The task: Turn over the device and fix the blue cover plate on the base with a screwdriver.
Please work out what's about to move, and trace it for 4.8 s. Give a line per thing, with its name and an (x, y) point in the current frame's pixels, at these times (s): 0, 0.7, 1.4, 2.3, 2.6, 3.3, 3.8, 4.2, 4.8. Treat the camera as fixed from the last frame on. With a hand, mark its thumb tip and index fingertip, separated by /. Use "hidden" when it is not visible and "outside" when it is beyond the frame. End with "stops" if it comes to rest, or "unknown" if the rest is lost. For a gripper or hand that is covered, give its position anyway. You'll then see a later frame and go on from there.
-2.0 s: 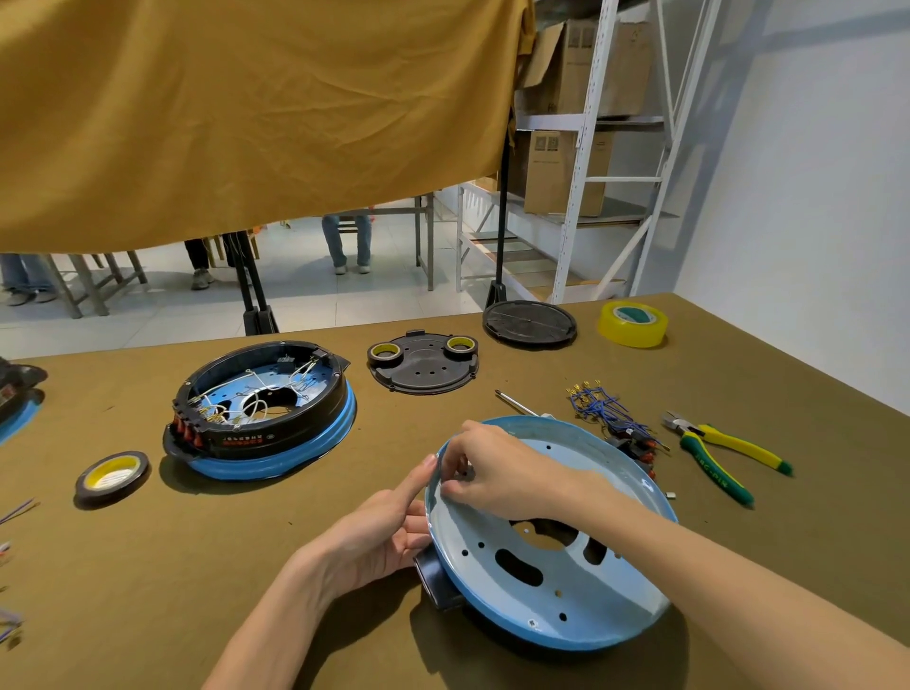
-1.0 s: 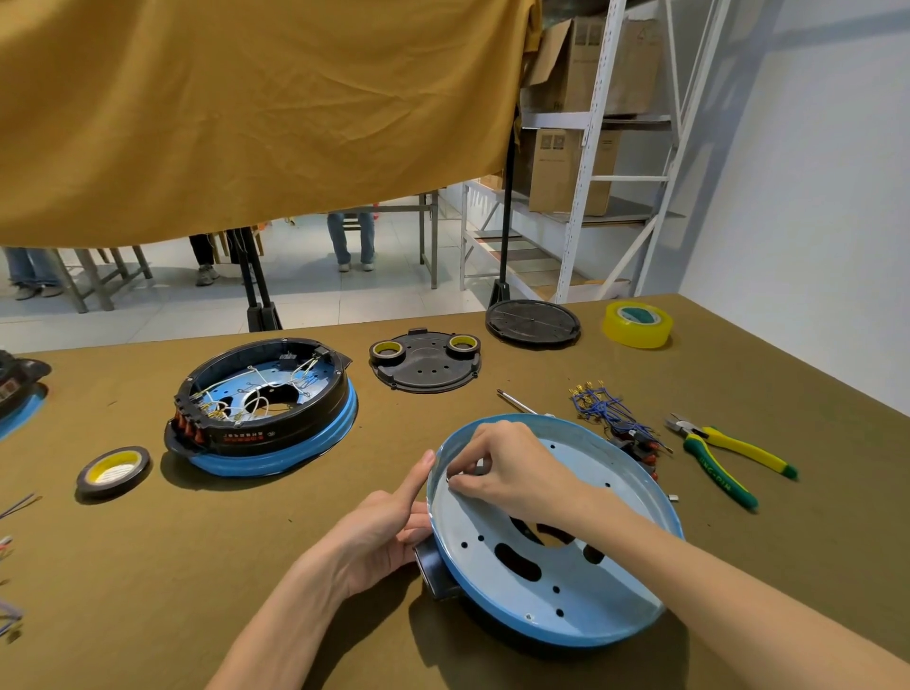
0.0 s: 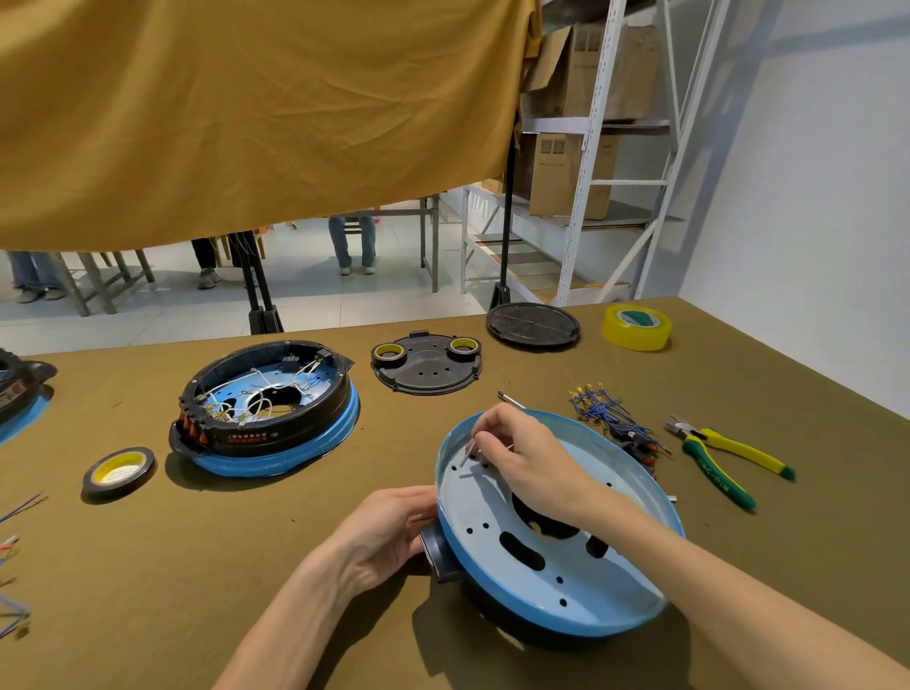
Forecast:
round device with blue cover plate and black base: (556, 526) (537, 533) (537, 533) (492, 508) stops
gray-handled screwdriver: (520, 404) (520, 404) (520, 404) (520, 404) (520, 404) (520, 404) (520, 404) (520, 404) (542, 417)
long silver screw: (468, 455) (464, 446) (488, 456) hidden hidden (648, 505) (658, 508) stops
small white block: (673, 499) (673, 499) (673, 499) (673, 499) (673, 499) (673, 499) (680, 469) (680, 500) (680, 500)
left hand: (445, 497)/(462, 498) (414, 447)/(420, 430) (479, 468)/(487, 448) (397, 470)/(423, 434) stops
right hand: (481, 431)/(475, 437) (470, 433)/(473, 437) (493, 458)/(484, 465) (645, 485)/(652, 486) (660, 489)/(659, 493) (646, 491)/(650, 502) (661, 469)/(657, 474) (672, 462)/(662, 463) (550, 429)/(575, 439)

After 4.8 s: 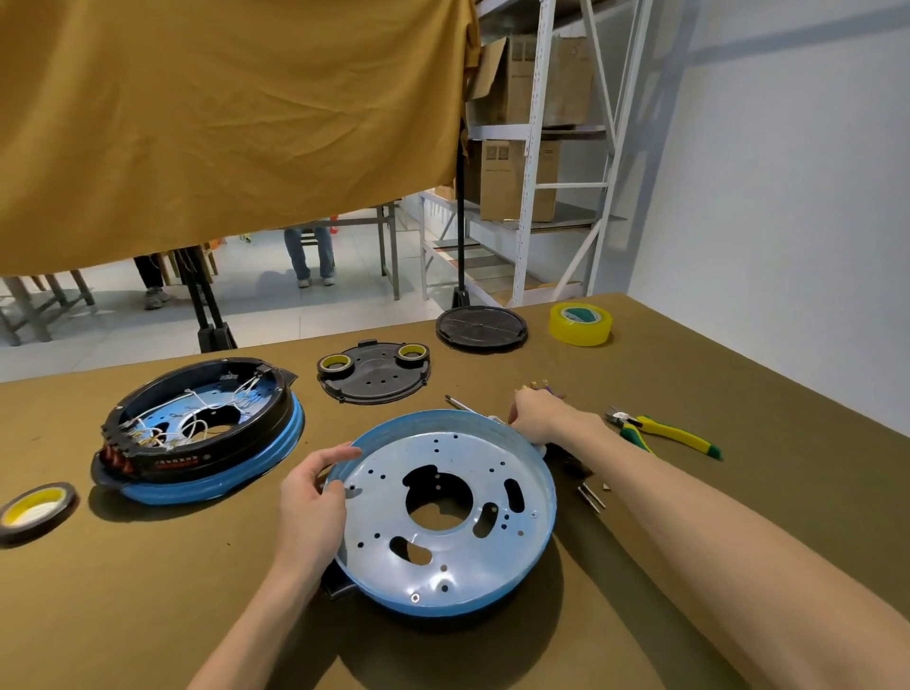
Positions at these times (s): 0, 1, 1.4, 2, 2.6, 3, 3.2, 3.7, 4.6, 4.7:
round device with blue cover plate and black base: (439, 512) (433, 482) (423, 439) (425, 464) (406, 423) (423, 384) (427, 377) (421, 411) (480, 496) (484, 500)
gray-handled screwdriver: (488, 417) (467, 386) (510, 335) (466, 430) (462, 354) (487, 270) (477, 266) (394, 324) (427, 390) (434, 386)
left hand: (334, 482)/(359, 449) (470, 578)/(468, 546) (436, 477)/(436, 464) (452, 529)/(450, 514) (377, 447)/(314, 426) (427, 395)/(421, 380) (426, 379)/(420, 362) (359, 409)/(369, 398) (390, 466)/(394, 481) (391, 463)/(401, 482)
right hand: (494, 428)/(520, 436) (484, 401)/(490, 403) (520, 369)/(522, 351) (469, 448)/(479, 445) (432, 422)/(453, 407) (447, 336)/(468, 319) (445, 324)/(468, 312) (391, 374)/(407, 380) (435, 412)/(452, 387) (447, 397)/(457, 378)

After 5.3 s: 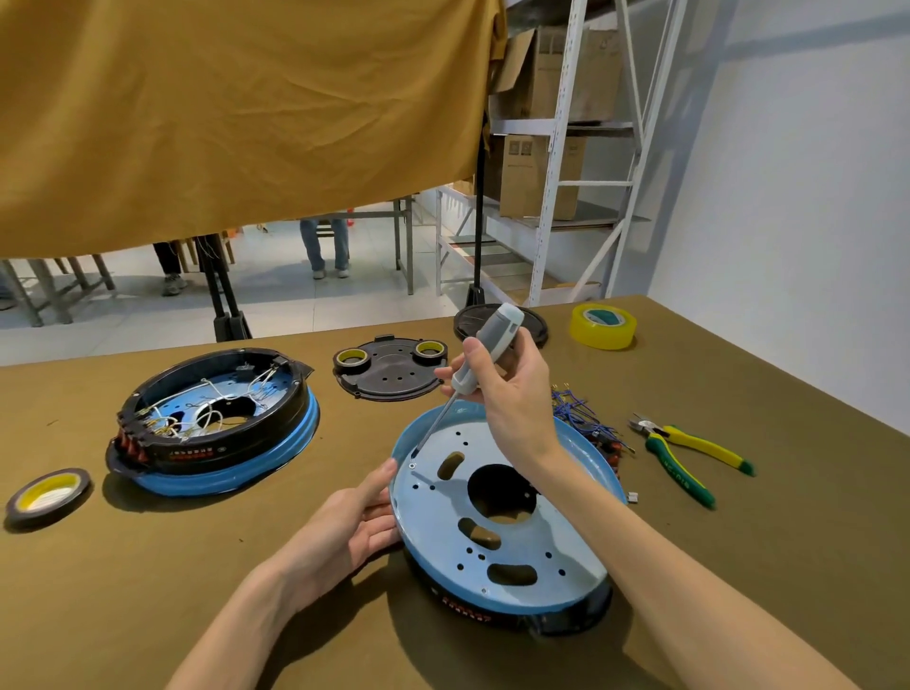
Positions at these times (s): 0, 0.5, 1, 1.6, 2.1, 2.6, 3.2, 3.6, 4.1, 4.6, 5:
gray-handled screwdriver: (465, 381) (451, 387) (409, 388) (408, 399) (418, 389) (418, 389) (407, 391) (408, 394) stops
left hand: (400, 462)/(416, 482) (402, 464)/(414, 483) (402, 467)/(416, 488) (410, 479)/(414, 495) (410, 478)/(414, 494) (411, 475)/(415, 494) (411, 473)/(417, 496) (411, 473)/(417, 494) (412, 474)/(417, 493) (405, 473)/(416, 495) (403, 471)/(416, 495)
right hand: (468, 342)/(475, 338) (449, 349)/(458, 343) (381, 312)/(420, 321) (377, 357)/(402, 359) (408, 367)/(400, 343) (374, 361)/(400, 326) (385, 366)/(384, 342) (394, 374)/(379, 344) (401, 384)/(380, 350) (373, 355)/(410, 330) (369, 343)/(412, 336)

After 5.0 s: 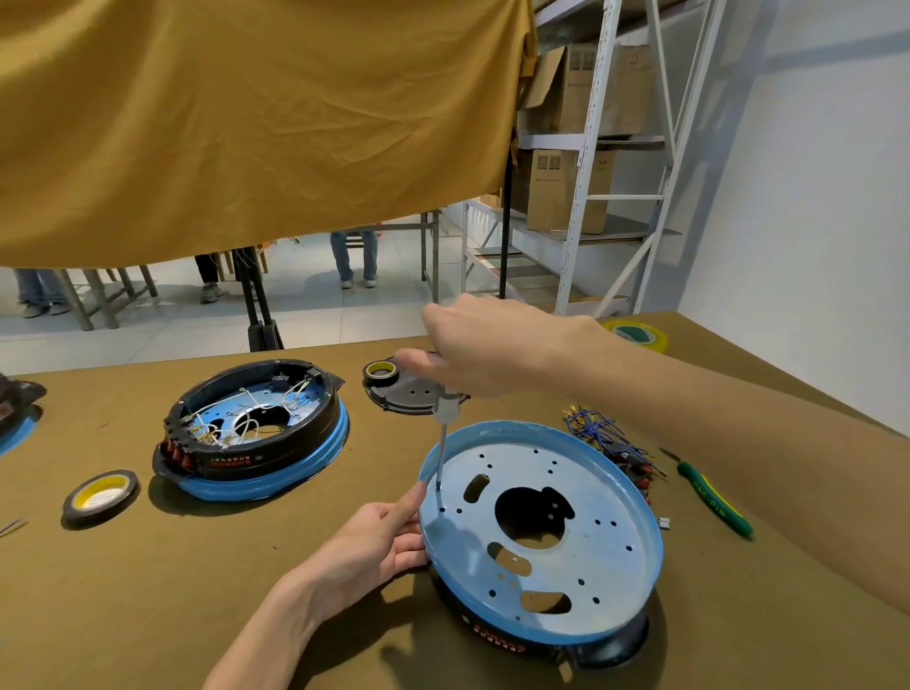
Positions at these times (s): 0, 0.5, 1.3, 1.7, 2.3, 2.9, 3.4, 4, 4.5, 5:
right hand: (403, 362)/(444, 354) (422, 369)/(475, 366) (418, 361)/(453, 362) (422, 368)/(461, 367) (436, 397)/(418, 369) (395, 366)/(428, 353) (422, 385)/(415, 359) (409, 373)/(451, 354) (398, 382)/(424, 366) (436, 401)/(407, 378)

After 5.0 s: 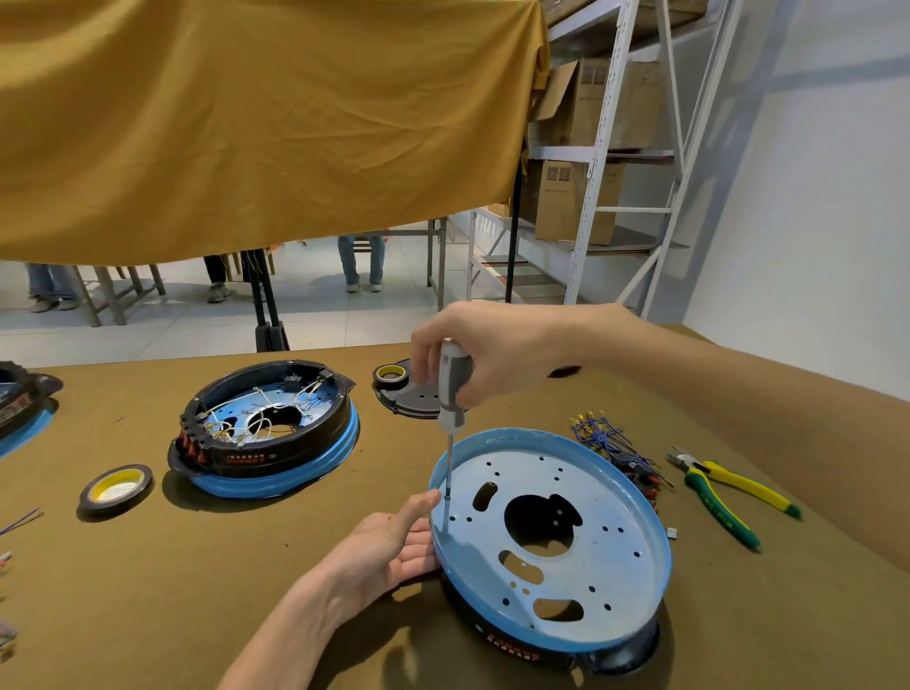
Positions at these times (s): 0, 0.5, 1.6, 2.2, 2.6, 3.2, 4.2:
round device with blue cover plate and black base: (549, 546) (545, 539) (542, 531) (534, 527) (490, 504) (497, 506) (517, 512)
gray-handled screwdriver: (451, 417) (457, 414) (455, 406) (615, 423) (645, 515) (630, 548) (630, 548)
left hand: (450, 498)/(449, 522) (443, 487)/(449, 519) (443, 488)/(448, 506) (441, 487)/(443, 509) (399, 474)/(405, 495) (405, 478)/(406, 500) (426, 490)/(430, 511)
right hand: (453, 405)/(426, 381) (432, 390)/(436, 363) (439, 385)/(437, 361) (622, 428)/(625, 431) (634, 519)/(652, 518) (613, 431)/(616, 441) (417, 475)/(420, 475)

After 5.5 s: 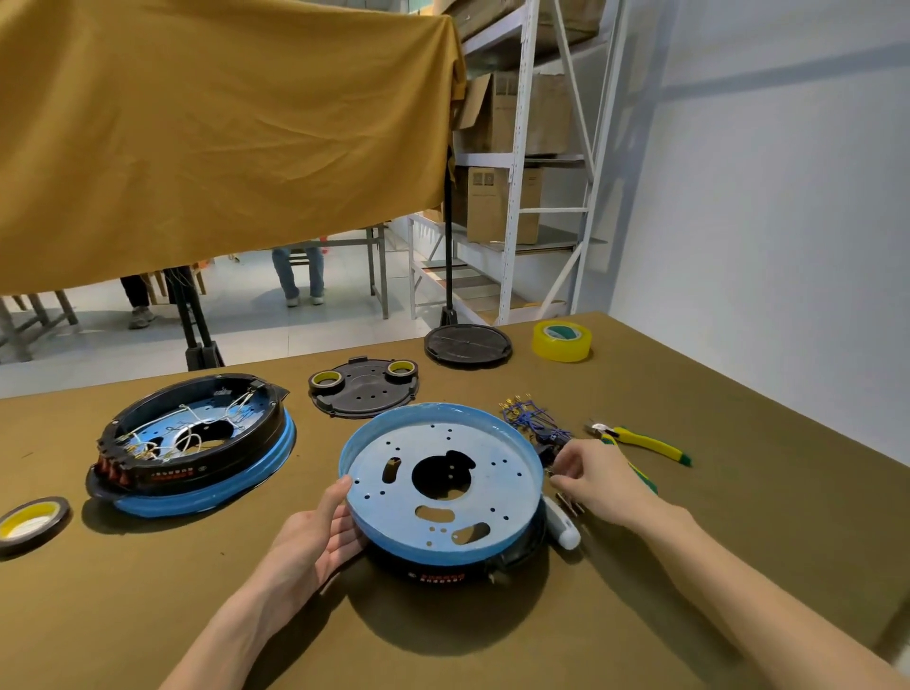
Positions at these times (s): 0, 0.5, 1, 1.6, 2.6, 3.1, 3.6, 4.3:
round device with blue cover plate and black base: (442, 489) (444, 490) (458, 481) (446, 466) (425, 483) stops
gray-handled screwdriver: (550, 509) (550, 509) (550, 509) (550, 509) (550, 509) (550, 509) (538, 492) (569, 437)
left hand: (354, 478)/(360, 503) (355, 479)/(360, 507) (358, 507)/(376, 504) (358, 498)/(368, 489) (408, 498)/(409, 480) (399, 498)/(414, 498) (399, 499)/(412, 513) (446, 555)/(432, 539)
right hand: (554, 477)/(555, 474) (528, 431)/(530, 447) (374, 528)/(369, 476) (387, 482)/(391, 481) (416, 475)/(410, 487) (579, 493)/(575, 488) (561, 500)/(571, 504) (589, 391)/(596, 406)

